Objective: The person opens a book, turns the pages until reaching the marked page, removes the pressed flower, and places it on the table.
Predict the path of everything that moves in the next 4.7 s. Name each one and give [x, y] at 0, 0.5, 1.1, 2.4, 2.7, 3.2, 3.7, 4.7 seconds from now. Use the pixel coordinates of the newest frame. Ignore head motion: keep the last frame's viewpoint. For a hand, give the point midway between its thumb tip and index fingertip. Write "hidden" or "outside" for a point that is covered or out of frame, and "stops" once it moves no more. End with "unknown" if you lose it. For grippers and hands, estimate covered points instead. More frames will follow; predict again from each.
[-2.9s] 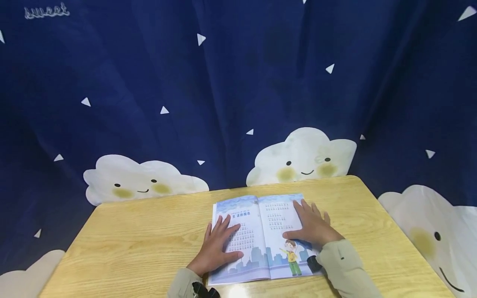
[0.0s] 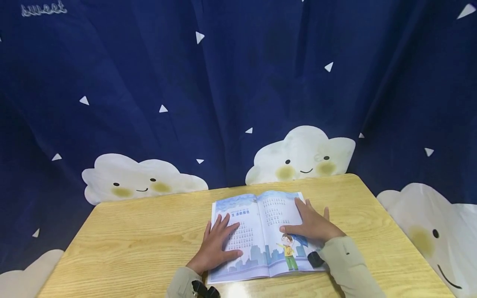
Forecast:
right hand: [291, 212] [289, 208] [293, 197] [305, 194] [302, 198] [287, 206] [268, 221] [255, 232]

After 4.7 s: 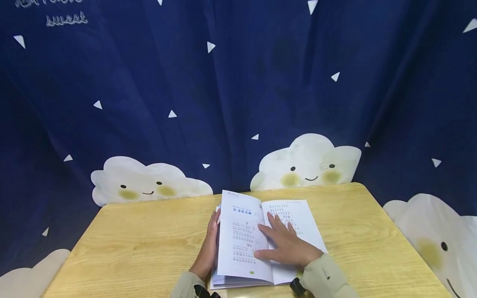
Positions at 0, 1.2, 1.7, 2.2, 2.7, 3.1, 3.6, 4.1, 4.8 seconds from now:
left hand: [219, 215] [241, 232] [247, 240] unknown
right hand: [259, 238] [258, 241] [260, 239] [287, 219] [295, 217] stops

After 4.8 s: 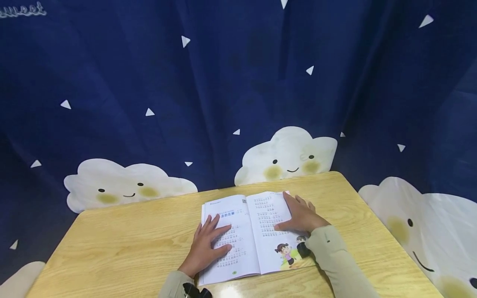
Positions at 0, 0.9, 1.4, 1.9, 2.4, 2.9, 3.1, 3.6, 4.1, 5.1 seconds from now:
right hand: [281, 209] [280, 200] [285, 188] [291, 186] [291, 193] [288, 191] [288, 192] [280, 202] [261, 216] [246, 228]

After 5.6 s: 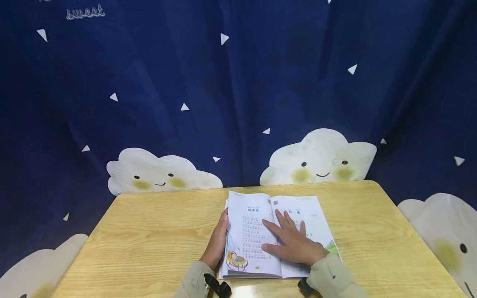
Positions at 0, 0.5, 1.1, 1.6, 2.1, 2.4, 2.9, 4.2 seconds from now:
left hand: [230, 210] [231, 210] [251, 225] [254, 232] stops
right hand: [265, 232] [264, 234] [263, 234] [270, 229] [294, 215] unknown

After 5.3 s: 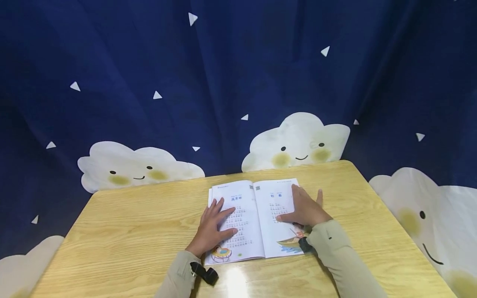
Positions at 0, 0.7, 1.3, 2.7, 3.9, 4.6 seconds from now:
right hand: [287, 201] [286, 199] [286, 191] [304, 178] [291, 182] [266, 205]

